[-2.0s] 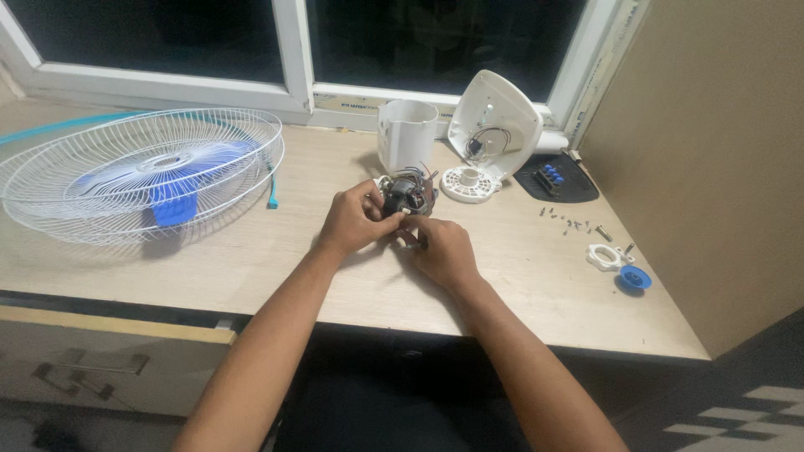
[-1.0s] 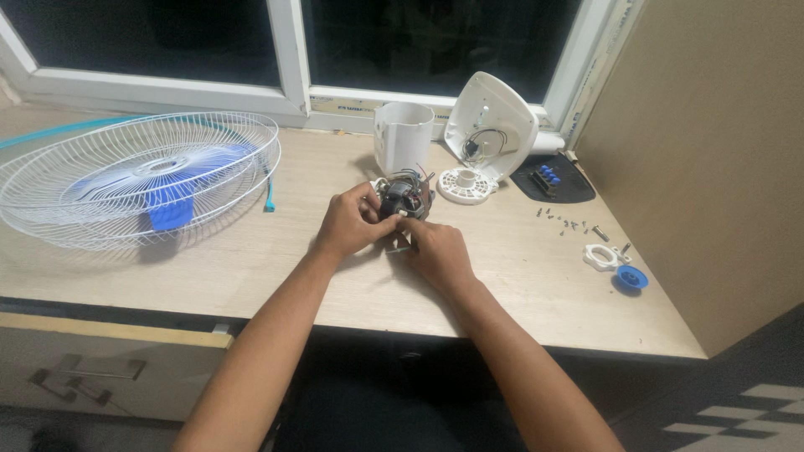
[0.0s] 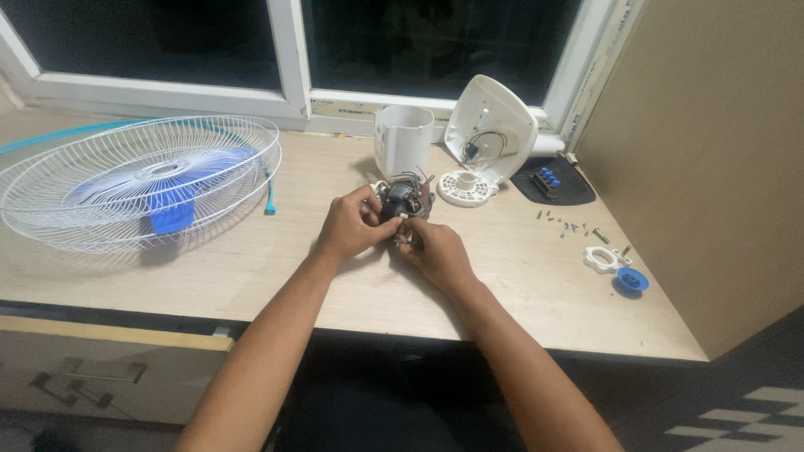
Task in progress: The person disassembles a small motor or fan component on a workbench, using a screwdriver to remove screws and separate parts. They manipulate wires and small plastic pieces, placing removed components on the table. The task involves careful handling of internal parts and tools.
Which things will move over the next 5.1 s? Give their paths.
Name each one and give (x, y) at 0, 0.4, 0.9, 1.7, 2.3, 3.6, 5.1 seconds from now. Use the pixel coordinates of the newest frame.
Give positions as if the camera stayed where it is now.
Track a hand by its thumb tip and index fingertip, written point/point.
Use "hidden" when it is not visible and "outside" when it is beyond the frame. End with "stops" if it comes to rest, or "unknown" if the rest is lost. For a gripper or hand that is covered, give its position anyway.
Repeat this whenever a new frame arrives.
green-handled screwdriver: (406, 241) (406, 240) (407, 239) (406, 241) (430, 231) (570, 233) (440, 219)
right hand: (400, 247)/(405, 235) (401, 247)/(405, 233) (401, 244)/(408, 233) (406, 247)/(408, 228) (420, 230)/(416, 217) (573, 237)/(574, 226) (424, 221)/(422, 224)

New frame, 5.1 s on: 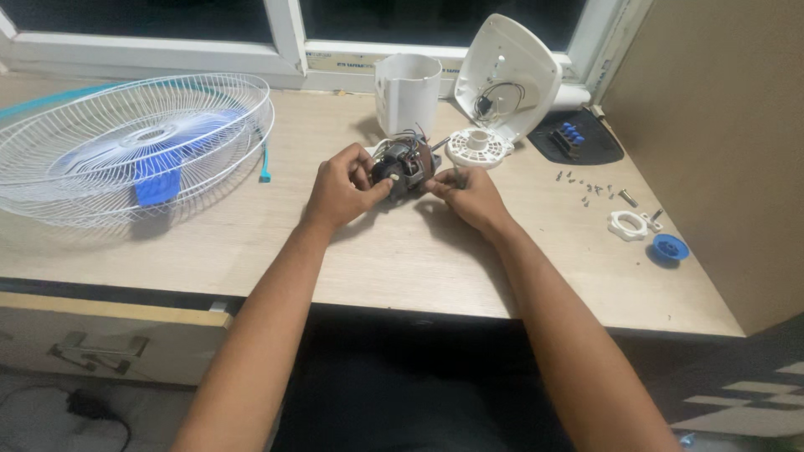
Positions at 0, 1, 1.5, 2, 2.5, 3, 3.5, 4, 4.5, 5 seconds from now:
green-handled screwdriver: (450, 182) (433, 193) (434, 192) (431, 196) (431, 194) (432, 193) (433, 192) (475, 161) (476, 163) (463, 172)
black gearbox cover: (391, 175) (394, 183) (396, 183) (396, 185) (395, 182) (396, 185) (398, 183) (438, 139) (425, 149) (406, 171)
left hand: (388, 184)/(372, 175) (380, 173)/(375, 172) (382, 172)/(375, 172) (390, 173)/(377, 174) (384, 165)/(382, 170) (394, 179)/(378, 163) (398, 178)/(380, 166) (384, 152)/(377, 157) (390, 160)/(386, 145) (393, 170)/(392, 145)
right hand: (433, 185)/(431, 187) (411, 198)/(410, 195) (412, 195)/(410, 195) (406, 202)/(405, 201) (404, 202)/(406, 202) (403, 201)/(404, 200) (405, 198)/(408, 202) (445, 156)/(442, 155) (438, 160)/(440, 151) (424, 178)/(423, 165)

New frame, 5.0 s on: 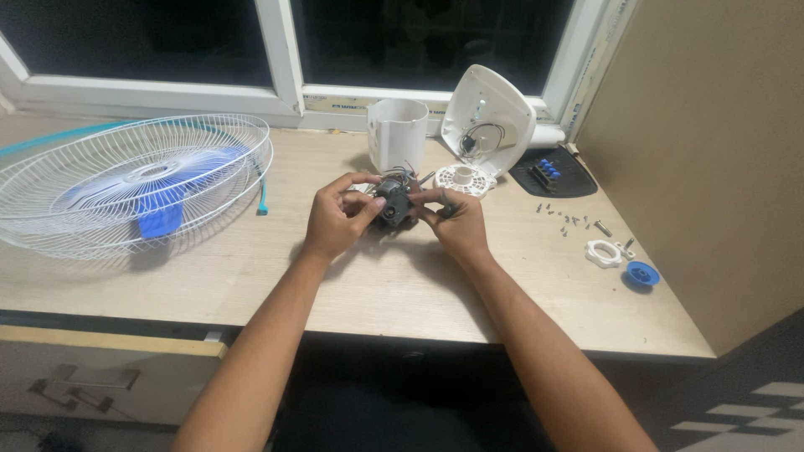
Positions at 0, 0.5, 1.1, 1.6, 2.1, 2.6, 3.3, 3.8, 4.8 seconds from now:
green-handled screwdriver: (447, 206) (462, 196) (473, 200) (441, 209) (417, 217) (407, 219) (438, 209) (455, 205) (478, 201)
black gearbox cover: (394, 206) (423, 180) (455, 197) (482, 212) stops
cream plastic gear shaft: (383, 210) (382, 208) (382, 209) (383, 211) (384, 210) (392, 210) (405, 210) (421, 197) (460, 223)
left hand: (383, 204)/(381, 182) (373, 187)/(367, 185) (369, 193)/(362, 192) (368, 192)/(369, 188) (361, 199)/(371, 188) (393, 229)/(387, 199) (385, 222)/(380, 199) (384, 206)/(372, 193) (365, 194)/(372, 198)
right hand: (411, 211)/(410, 199) (435, 189)/(436, 182) (469, 210)/(476, 202) (418, 209)/(423, 195) (406, 222)/(402, 204) (399, 222)/(397, 207) (417, 196)/(416, 195) (432, 188)/(432, 188) (481, 211)/(488, 209)

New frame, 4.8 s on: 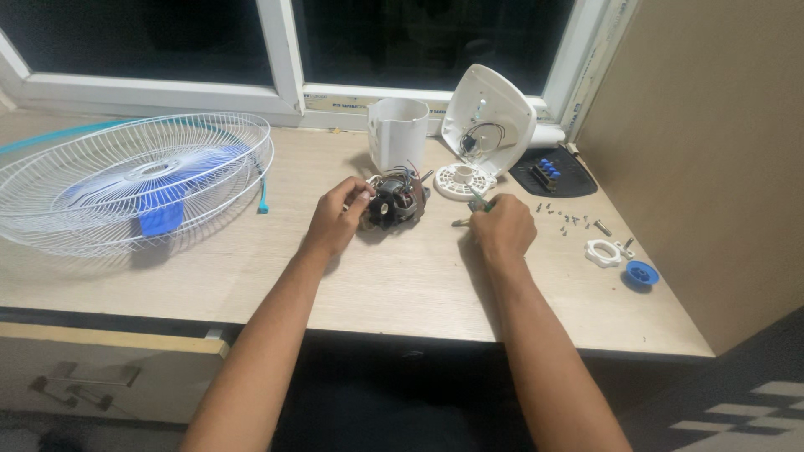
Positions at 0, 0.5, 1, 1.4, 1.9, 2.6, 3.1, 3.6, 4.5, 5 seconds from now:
green-handled screwdriver: (479, 201) (396, 242) (386, 242) (413, 229) (431, 219) (489, 209) (464, 204) (440, 217) (436, 215) (486, 206)
cream plastic gear shaft: (461, 222) (468, 227) (468, 227) (468, 227) (468, 227) (462, 224) (440, 194) (409, 208) (394, 210) (470, 216)
small cream gear: (383, 210) (388, 207) (394, 205) (399, 203) (397, 208) (392, 203) (392, 205) (394, 207) (402, 207) (479, 216)
left hand: (366, 193)/(373, 197) (370, 203)/(370, 201) (370, 199)/(370, 198) (372, 199)/(372, 196) (401, 224)/(395, 198) (397, 220)/(390, 197) (400, 221)/(390, 199) (400, 225)/(391, 203) (403, 229)/(396, 196) (361, 191)/(359, 199)
right hand: (482, 211)/(489, 209) (391, 221)/(385, 208) (392, 230)/(385, 211) (396, 230)/(400, 211) (404, 210)/(400, 207) (485, 213)/(492, 208) (450, 200)/(451, 192) (431, 209)/(426, 199) (421, 210)/(413, 203) (481, 215)/(489, 209)

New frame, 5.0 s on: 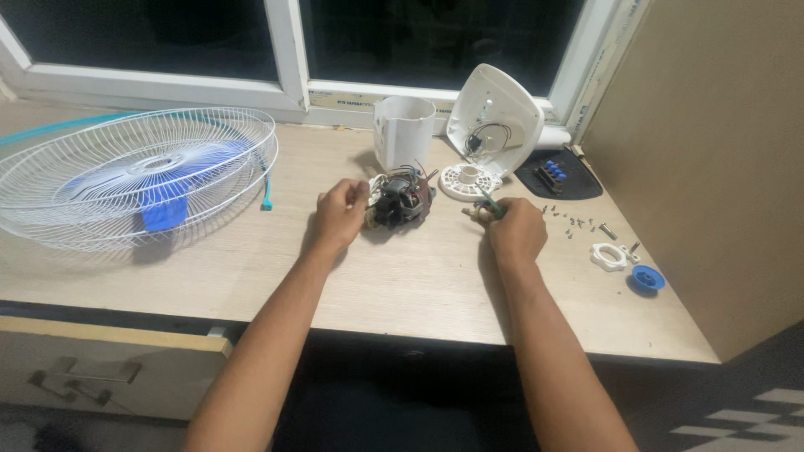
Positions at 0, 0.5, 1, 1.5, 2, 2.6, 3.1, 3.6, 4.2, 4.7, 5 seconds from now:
electric fan motor: (401, 200) (407, 201) (412, 201) (418, 198) (403, 204) (401, 200) (398, 201) (394, 200) stops
green-handled screwdriver: (491, 205) (457, 207) (432, 223) (441, 216) (446, 207) (442, 195) (438, 193) stops
white plastic neck bracket: (374, 187) (374, 188) (373, 199) (380, 227) (379, 243) (376, 234) (371, 226) (371, 237) (372, 210) (351, 223) (352, 237)
left hand: (365, 188)/(362, 195) (389, 201)/(380, 209) (397, 209)/(391, 215) (378, 190)/(371, 180) (366, 181)/(356, 173) (389, 245)/(357, 208) (361, 233)/(378, 207) (371, 239)/(367, 218) (386, 226)/(364, 210) (358, 215)/(332, 203) (356, 230)/(333, 211)
right hand: (486, 214)/(494, 208) (442, 208)/(444, 191) (406, 241)/(438, 171) (425, 221)/(443, 190) (425, 220)/(430, 193) (424, 210)/(424, 186) (419, 207)/(416, 185) (417, 206)/(411, 182) (413, 206)/(410, 183) (414, 211)/(411, 183) (413, 214)/(408, 186)

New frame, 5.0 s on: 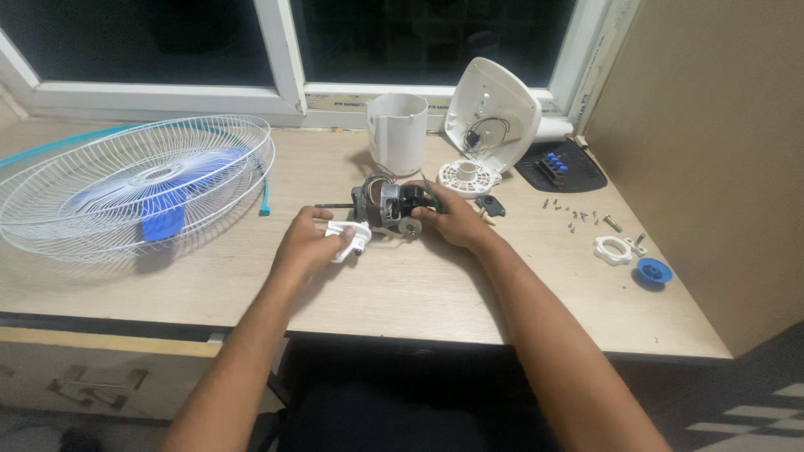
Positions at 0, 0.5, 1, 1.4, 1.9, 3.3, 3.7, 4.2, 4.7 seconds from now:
white plastic neck bracket: (349, 239) (364, 252) (369, 259) (368, 260) (368, 261) (387, 266) (378, 261) (379, 273) (386, 269)
left hand: (353, 231)/(330, 213) (368, 248)/(346, 250) (370, 258)/(351, 260) (367, 260)/(355, 250) (370, 262)/(363, 252) (381, 266)/(373, 255) (374, 261)/(366, 245) (407, 226)/(403, 207) (414, 218)/(406, 204)
right hand: (411, 213)/(405, 186) (414, 205)/(411, 182) (418, 223)/(422, 190) (418, 217)/(417, 207) (420, 220)/(419, 214) (422, 211)/(421, 207) stops

